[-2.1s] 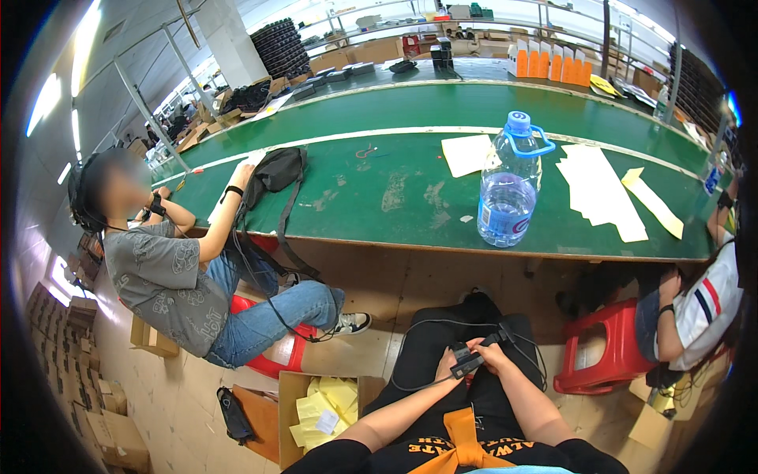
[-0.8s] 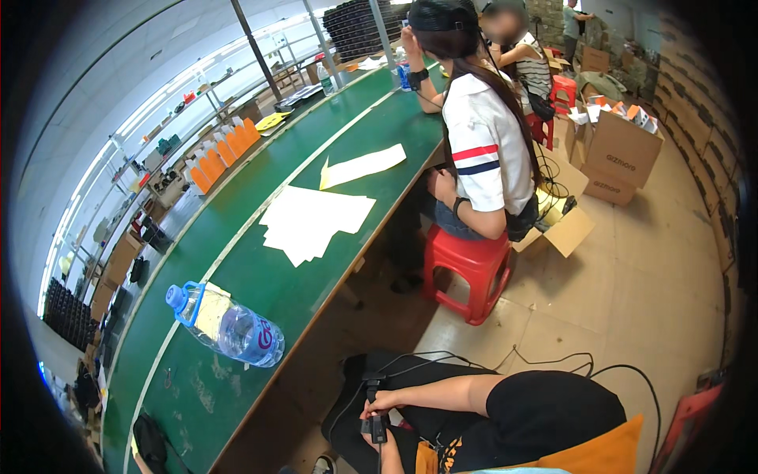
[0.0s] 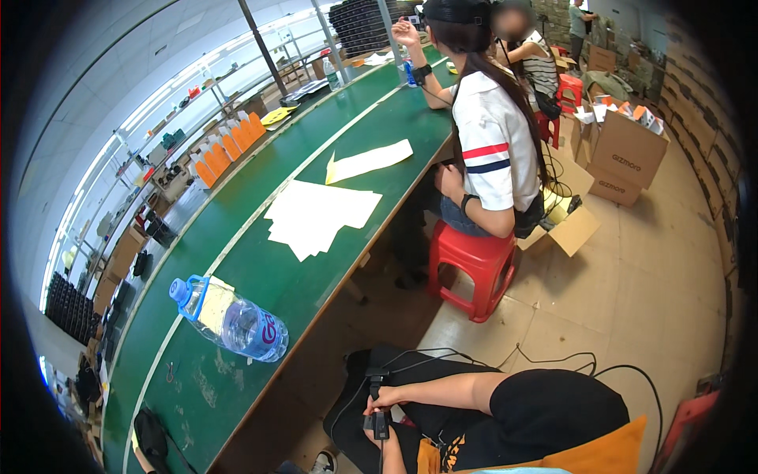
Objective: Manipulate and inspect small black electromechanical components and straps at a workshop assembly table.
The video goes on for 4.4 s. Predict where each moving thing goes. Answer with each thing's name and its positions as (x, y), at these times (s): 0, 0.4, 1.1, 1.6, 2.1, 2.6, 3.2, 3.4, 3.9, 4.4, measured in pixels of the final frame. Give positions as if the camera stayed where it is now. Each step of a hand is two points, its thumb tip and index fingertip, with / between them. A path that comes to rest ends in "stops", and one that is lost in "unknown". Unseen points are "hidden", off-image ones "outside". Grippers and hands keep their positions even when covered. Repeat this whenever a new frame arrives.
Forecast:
black wired camera module with strap: (368, 422) (369, 422) (369, 422) (372, 421) (384, 407) (385, 402) (371, 421) (365, 428) (375, 413) (375, 411)
black wired camera module with strap: (379, 421) (381, 421) (378, 420) (383, 420) (402, 402) (404, 397) (382, 419) (376, 425) (389, 407) (387, 406)
left hand: (376, 409)/(372, 404) (377, 409)/(371, 404) (377, 410)/(374, 405) (381, 410)/(375, 402) (395, 403)/(390, 398) (397, 403)/(387, 397) (379, 409)/(375, 406) (375, 413)/(372, 410) (383, 406)/(379, 403) (384, 404)/(379, 402)
right hand: (369, 409)/(368, 413) (370, 408)/(365, 413) (371, 408)/(367, 412) (373, 406)/(370, 411) (381, 395)/(377, 398) (382, 394)/(377, 397) (376, 407)/(378, 407) (371, 411)/(373, 413) (380, 401)/(379, 403) (381, 399)/(379, 401)

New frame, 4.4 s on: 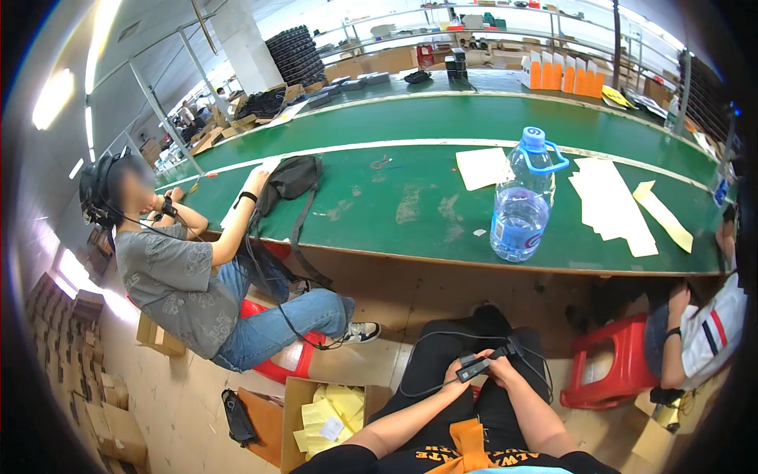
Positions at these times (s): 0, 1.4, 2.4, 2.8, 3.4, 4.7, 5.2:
black wired camera module with strap: (475, 367) (473, 371) (459, 369) stops

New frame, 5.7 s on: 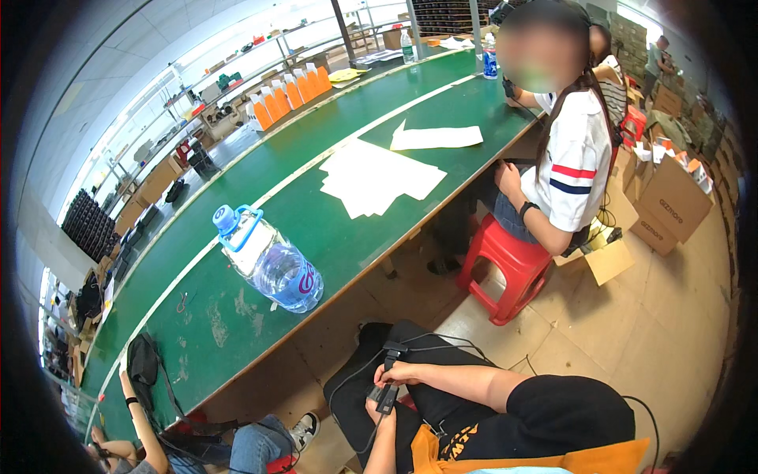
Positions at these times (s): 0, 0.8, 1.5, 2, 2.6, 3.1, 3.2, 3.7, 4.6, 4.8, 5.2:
black wired camera module with strap: (375, 395) (380, 392) (384, 390) (407, 387) (403, 446) (395, 462) stops
black wired camera module with strap: (387, 396) (392, 395) (402, 388) (421, 386) (410, 333) (454, 349) (457, 350) (470, 368) (460, 386) stops
left hand: (387, 386)/(385, 385) (389, 387)/(388, 387) (382, 386)/(385, 379) (399, 394)/(391, 380) (399, 407)/(398, 394) (388, 429)/(392, 417) (391, 431)/(391, 419) (391, 434)/(389, 424) (393, 436)/(385, 435) (397, 435)/(386, 434) (399, 433)/(386, 432)
right hand: (380, 381)/(376, 382) (383, 382)/(379, 384) (385, 378)/(381, 380) (386, 363)/(385, 371) (396, 398)/(380, 399) (399, 395)/(382, 400) (399, 395)/(383, 395) (399, 413)/(383, 403) stops

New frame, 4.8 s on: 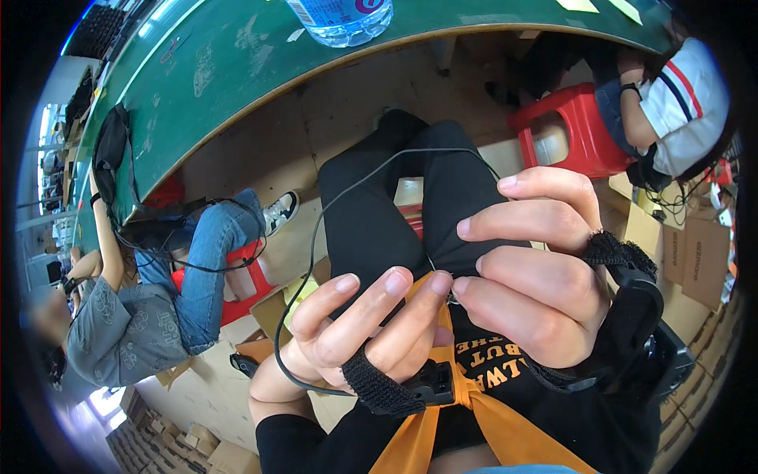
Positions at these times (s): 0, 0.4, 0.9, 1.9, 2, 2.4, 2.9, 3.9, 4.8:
black wired camera module with strap: (416, 386) (417, 387) (417, 385) (363, 424) (371, 407) (384, 408) (386, 409) (395, 409) (397, 404)
black wired camera module with strap: (643, 338) (643, 332) (642, 329) (599, 324) (616, 313) (631, 327) (612, 342) (613, 336) (641, 286)
left hand: (439, 325)/(420, 315) (447, 326)/(423, 312) (450, 324)/(424, 305) (416, 345)/(399, 325) (413, 333)/(396, 330) (434, 333)/(406, 326) (445, 335)/(410, 326) (444, 355)/(424, 331) (439, 352)/(432, 311)
right hand: (474, 297)/(472, 290) (474, 297)/(471, 290) (469, 296)/(467, 285) (465, 276)/(464, 261) (455, 270)/(471, 263) (466, 288)/(460, 303) (456, 286)/(446, 296) (448, 302)/(462, 305) (440, 323)/(456, 313)

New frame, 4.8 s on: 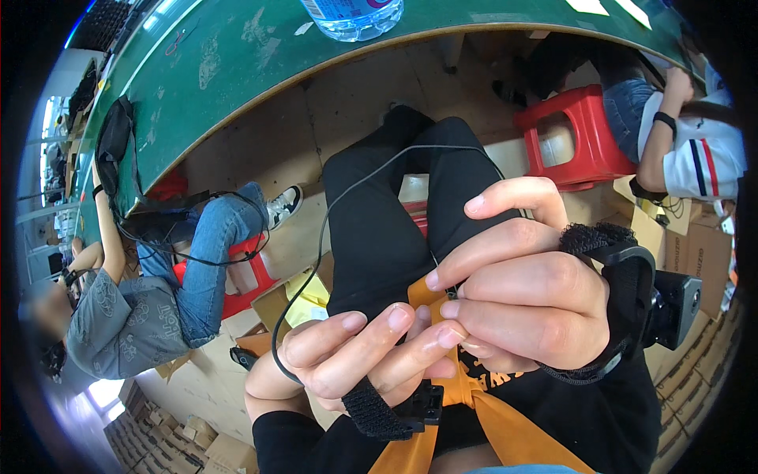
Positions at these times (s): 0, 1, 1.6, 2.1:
black wired camera module with strap: (651, 306) (644, 296) (623, 240) (615, 253)
left hand: (448, 360)/(443, 320) (450, 360)/(445, 325) (434, 351)/(444, 335) (429, 325)/(462, 325)
right hand: (454, 334)/(470, 325) (471, 332)/(473, 317) (475, 352)/(461, 322) (463, 338)/(456, 323)

